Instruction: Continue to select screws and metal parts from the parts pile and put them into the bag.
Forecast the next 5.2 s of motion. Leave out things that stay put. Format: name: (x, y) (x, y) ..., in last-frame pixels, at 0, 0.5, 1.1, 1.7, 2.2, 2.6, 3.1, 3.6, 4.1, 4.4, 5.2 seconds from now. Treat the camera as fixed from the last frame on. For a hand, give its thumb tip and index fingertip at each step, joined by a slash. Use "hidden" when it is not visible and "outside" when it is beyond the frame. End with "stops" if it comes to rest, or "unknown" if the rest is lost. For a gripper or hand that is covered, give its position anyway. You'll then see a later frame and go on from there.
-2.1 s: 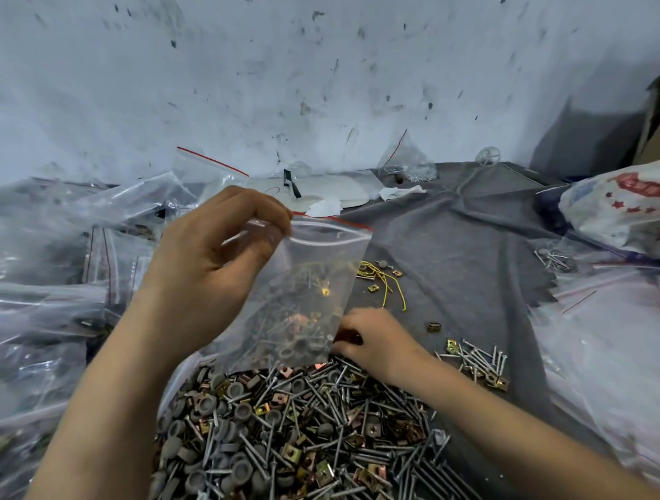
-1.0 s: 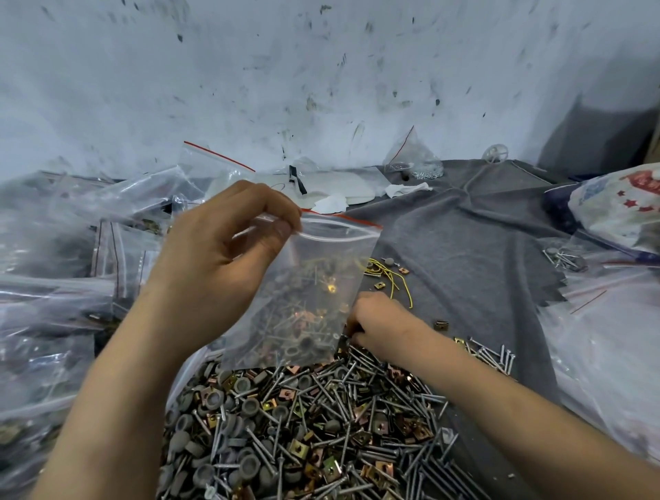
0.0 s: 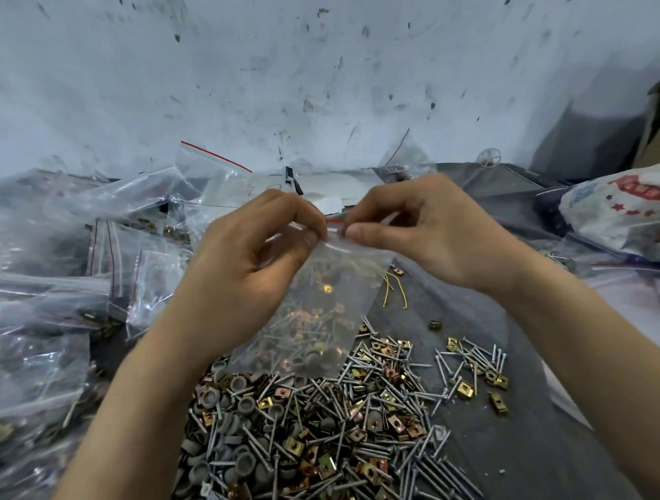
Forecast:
clear zip bag with red strip, holding parts: (315, 304) (293, 294) (267, 295) (286, 292) stops
left hand: (316, 235)/(327, 240) (280, 225)/(296, 226) (243, 229)/(255, 232) (272, 232)/(282, 234) (262, 228)/(275, 229) (269, 230)/(283, 230) (262, 228)/(273, 231) (264, 228)/(276, 229) (271, 231)/(285, 233) (268, 229)/(281, 230) (282, 232)/(291, 237)
right hand: (345, 232)/(343, 233) (346, 322)/(349, 315) (343, 338)/(344, 329) (345, 195)/(336, 197) (342, 330)/(340, 319) (350, 269)/(346, 263) (341, 232)/(330, 229) (321, 314)/(311, 308) (330, 210)/(318, 206) (361, 314)/(350, 311) (307, 229)/(312, 226)

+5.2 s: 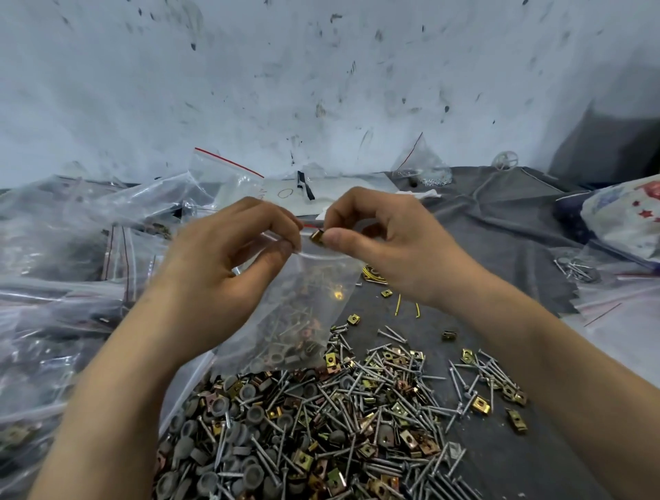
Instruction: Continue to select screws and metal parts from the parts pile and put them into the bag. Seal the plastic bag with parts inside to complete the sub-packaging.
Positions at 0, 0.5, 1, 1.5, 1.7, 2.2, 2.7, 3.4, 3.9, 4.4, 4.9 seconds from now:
clear zip bag with red strip, holding parts: (292, 303) (288, 299) (287, 300) (289, 304) (288, 302) (289, 300) (315, 309) (450, 397) (460, 409) (457, 404) (451, 412)
left hand: (292, 242)/(302, 247) (272, 230)/(285, 234) (271, 231)/(284, 235) (280, 238)/(293, 239) (274, 236)/(286, 236) (279, 237)/(290, 239) (310, 234)/(321, 237) (484, 334)/(477, 271) (485, 325)/(460, 335) (471, 328)/(456, 353) (460, 357)/(434, 366)
right hand: (317, 238)/(323, 236) (330, 339)/(327, 334) (328, 338)/(330, 330) (335, 221)/(334, 216) (346, 295)/(332, 292) (351, 292)/(353, 287) (358, 259)/(364, 254) (461, 329)/(456, 322) (466, 339)/(463, 332) (475, 349)/(493, 361) (445, 360)/(465, 371)

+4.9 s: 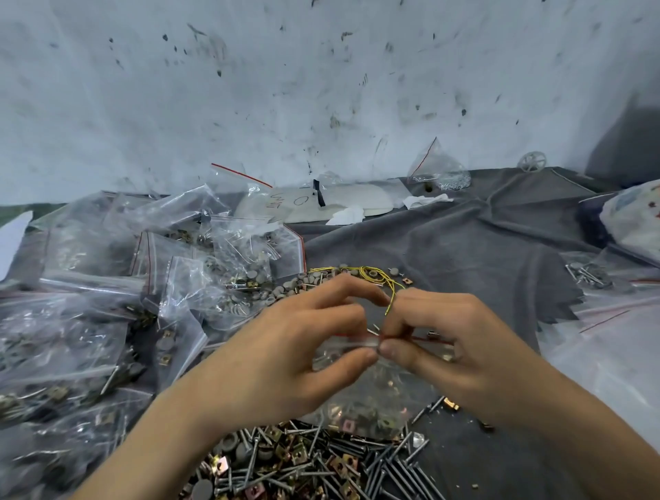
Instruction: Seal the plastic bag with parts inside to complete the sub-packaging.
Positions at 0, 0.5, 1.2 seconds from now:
clear zip bag with red strip, holding parts: (371, 390) (363, 395) (345, 392)
left hand: (382, 343)/(364, 351) (372, 352)/(347, 374) (345, 345)/(329, 370)
right hand: (374, 346)/(390, 356) (376, 352)/(440, 368) (354, 342)/(394, 365)

